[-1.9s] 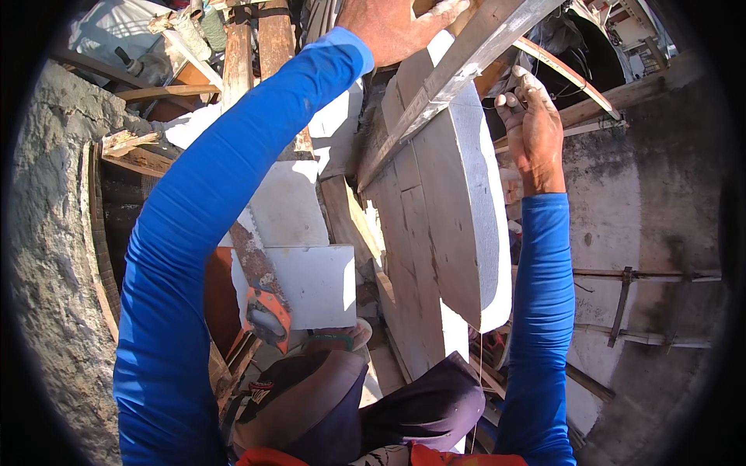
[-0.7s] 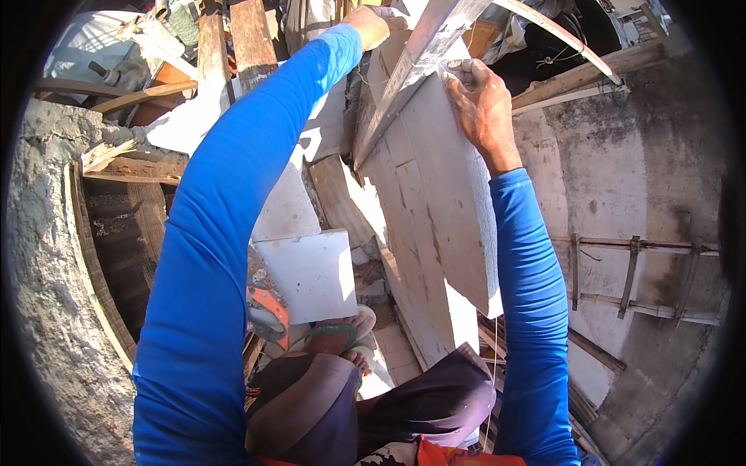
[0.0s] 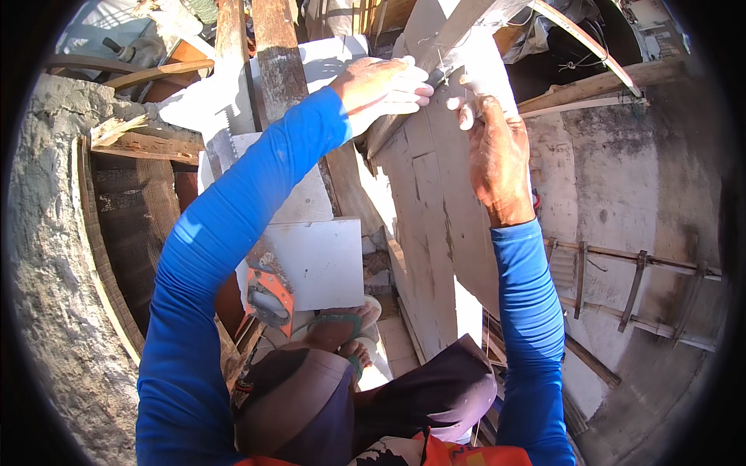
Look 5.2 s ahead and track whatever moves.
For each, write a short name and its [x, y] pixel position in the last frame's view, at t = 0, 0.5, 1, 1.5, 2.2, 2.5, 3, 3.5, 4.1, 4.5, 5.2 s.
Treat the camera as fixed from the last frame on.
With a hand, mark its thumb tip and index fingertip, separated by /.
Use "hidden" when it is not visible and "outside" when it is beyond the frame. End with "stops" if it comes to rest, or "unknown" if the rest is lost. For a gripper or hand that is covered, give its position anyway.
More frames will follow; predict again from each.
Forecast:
thin white string line: [443, 79] [460, 74] [459, 62] [467, 67] [440, 106] [466, 53] [470, 65] [453, 64] [448, 78] [441, 84] [422, 74]
left hand: [404, 63]/[421, 79] [431, 55]/[426, 61] [429, 46]/[426, 38] [421, 34]/[425, 36] [422, 39]/[422, 41] [423, 27]/[421, 21] [415, 28]/[412, 23] [410, 20]/[404, 10] [414, 42]/[412, 42] [426, 47]/[418, 39] [415, 49]/[410, 45]
right hand: [479, 97]/[466, 84] [486, 42]/[475, 46] [478, 32]/[476, 30] [526, 36]/[517, 34] [503, 82]/[480, 77] [552, 32]/[534, 29] [538, 19]/[514, 28] [525, 25]/[517, 29] [501, 14]/[501, 11] [477, 20]/outside [489, 6]/[499, 11]

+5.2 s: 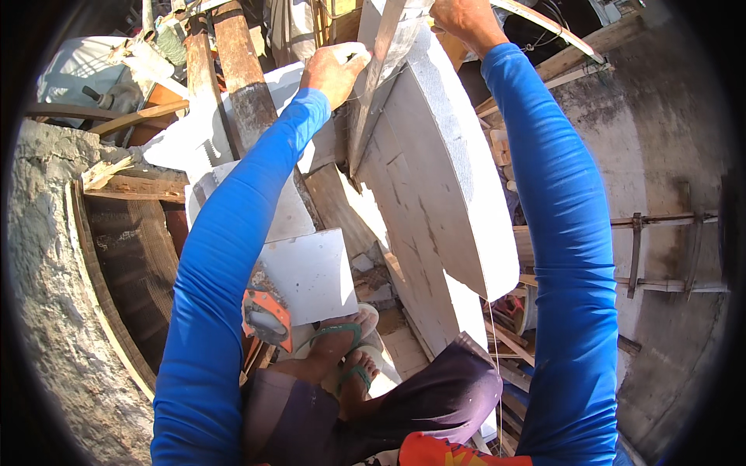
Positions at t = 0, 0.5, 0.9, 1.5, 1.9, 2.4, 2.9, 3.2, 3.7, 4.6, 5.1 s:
thin white string line: [379, 79] [398, 135] [398, 130] [416, 137] [432, 63] [438, 138] [437, 130] [435, 214] [374, 113] [403, 121] [412, 123]
left hand: [367, 57]/[363, 54] [373, 83]/[381, 84] [374, 85]/[388, 82] [378, 86]/[387, 86] [374, 77]/[383, 73] [383, 85]/[395, 89] [374, 85]/[387, 84] [382, 94]/[391, 90] [350, 113]/[358, 108] [354, 57]/[370, 62] [387, 29]/[380, 25]
right hand: [430, 3]/[441, 5] [499, 54]/[466, 57] [435, 4]/[433, 16] [510, 13]/[479, 13] [271, 30]/[274, 26] [504, 32]/[515, 25] [667, 117]/[653, 87] [594, 317]/[544, 308] [376, 91]/[381, 95] [453, 12]/[446, 12] outside/[425, 6]

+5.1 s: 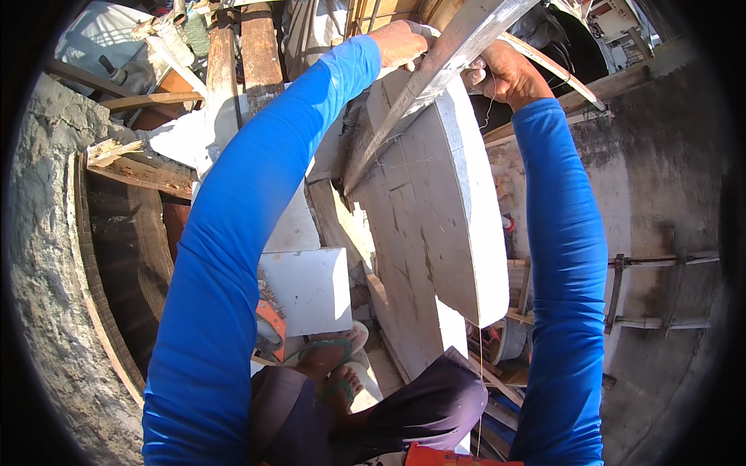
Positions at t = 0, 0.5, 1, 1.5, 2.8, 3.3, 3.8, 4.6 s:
thin white string line: [425, 157] [444, 175] [477, 80] [442, 88] [482, 363] stops
left hand: [418, 65]/[413, 60] [419, 37]/[426, 46] [417, 57]/[425, 55] [423, 96]/[431, 78] unknown
right hand: [460, 36]/[458, 50] [596, 124]/[545, 99] [652, 49]/[660, 40] [445, 79]/[467, 71] unknown

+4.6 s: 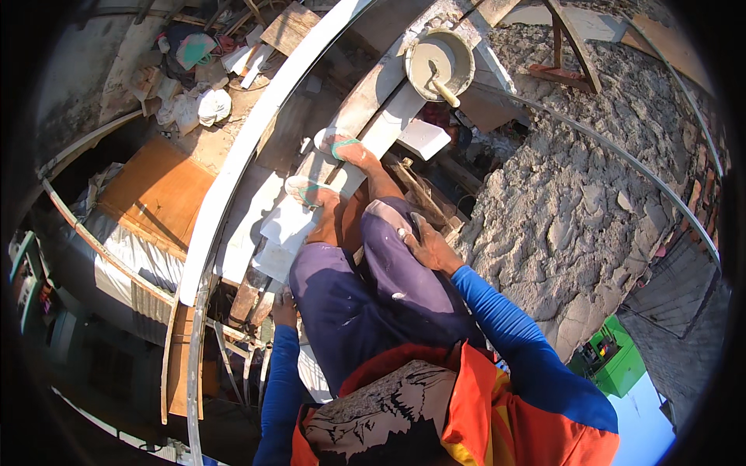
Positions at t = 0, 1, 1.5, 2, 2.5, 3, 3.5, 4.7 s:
white lightweight concrete block: [424, 139] [467, 138] [475, 141] [500, 165] [460, 208] [360, 178] [360, 138] [343, 201]
mortar trowel with pale handle: [439, 84] [439, 84] [439, 84] [439, 84] [439, 84] [439, 84] [439, 83] [353, 92]
left hand: [286, 290]/[289, 287] [325, 252]/[308, 255] [317, 236]/[298, 238] [332, 231]/[318, 221] [450, 281]/[460, 221] [385, 247]/[362, 205] [410, 242]/[374, 208] [394, 300]/[370, 286]
right hand: [405, 234]/[416, 215] [466, 151]/[493, 169] [472, 168]/[489, 173] [507, 222]/[536, 205] [501, 251]/[491, 211] [409, 213]/[379, 203] [449, 96]/[457, 92] [396, 87]/[392, 83]

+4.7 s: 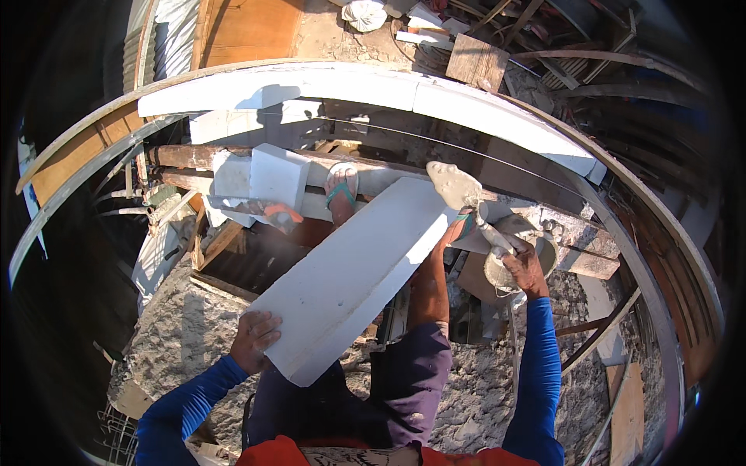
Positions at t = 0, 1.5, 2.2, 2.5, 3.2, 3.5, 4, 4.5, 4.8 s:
mortar trowel with pale handle: [471, 204] [504, 248] [521, 290] [503, 200] [488, 121] [509, 138] [522, 271] [530, 280] [534, 196]
right hand: [494, 251]/[494, 238] [498, 297]/[513, 282] [529, 320]/[533, 317] [516, 235]/[525, 225] [501, 155]/[509, 137] [522, 180]/[529, 163] [519, 291]/[527, 292] [534, 305]/[541, 299] [540, 230]/[549, 225]

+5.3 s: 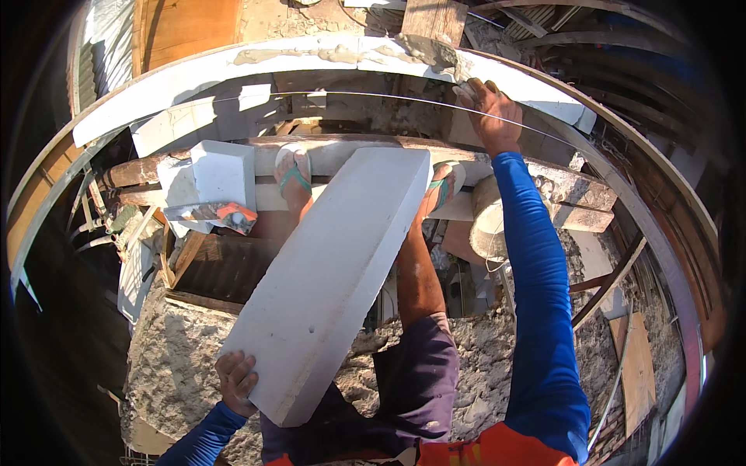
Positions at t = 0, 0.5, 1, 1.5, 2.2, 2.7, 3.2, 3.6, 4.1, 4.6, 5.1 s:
white lightweight concrete block: [332, 280] [327, 285] [323, 285] [320, 272] [318, 269] [312, 285] [296, 287] [306, 282] [310, 282] [318, 264] [314, 273]
mortar trowel with pale handle: [443, 63] [343, 67] [414, 60] [528, 218] [507, 255] [235, 124] [211, 94] [236, 158] [223, 95] [495, 250] [508, 231]
left hand: [273, 391]/[256, 374] [273, 388]/[256, 376] [269, 386]/[251, 373] [263, 382]/[239, 362] [257, 372]/[235, 356] [268, 364]/[253, 351] [262, 360]/[248, 345] [261, 360]/[249, 346] [261, 364]/[244, 349] [254, 360]/[234, 349] [251, 363]/[232, 352]
right hand: [458, 93]/[472, 83] [357, 88]/[357, 71] [433, 98]/[434, 77] [520, 251]/[530, 242] [511, 285]/[516, 278] [248, 211]/[261, 184] [197, 151]/[213, 134] [237, 201]/[245, 193] [204, 151]/[222, 127] [480, 301]/[482, 290] [509, 268]/[512, 261]

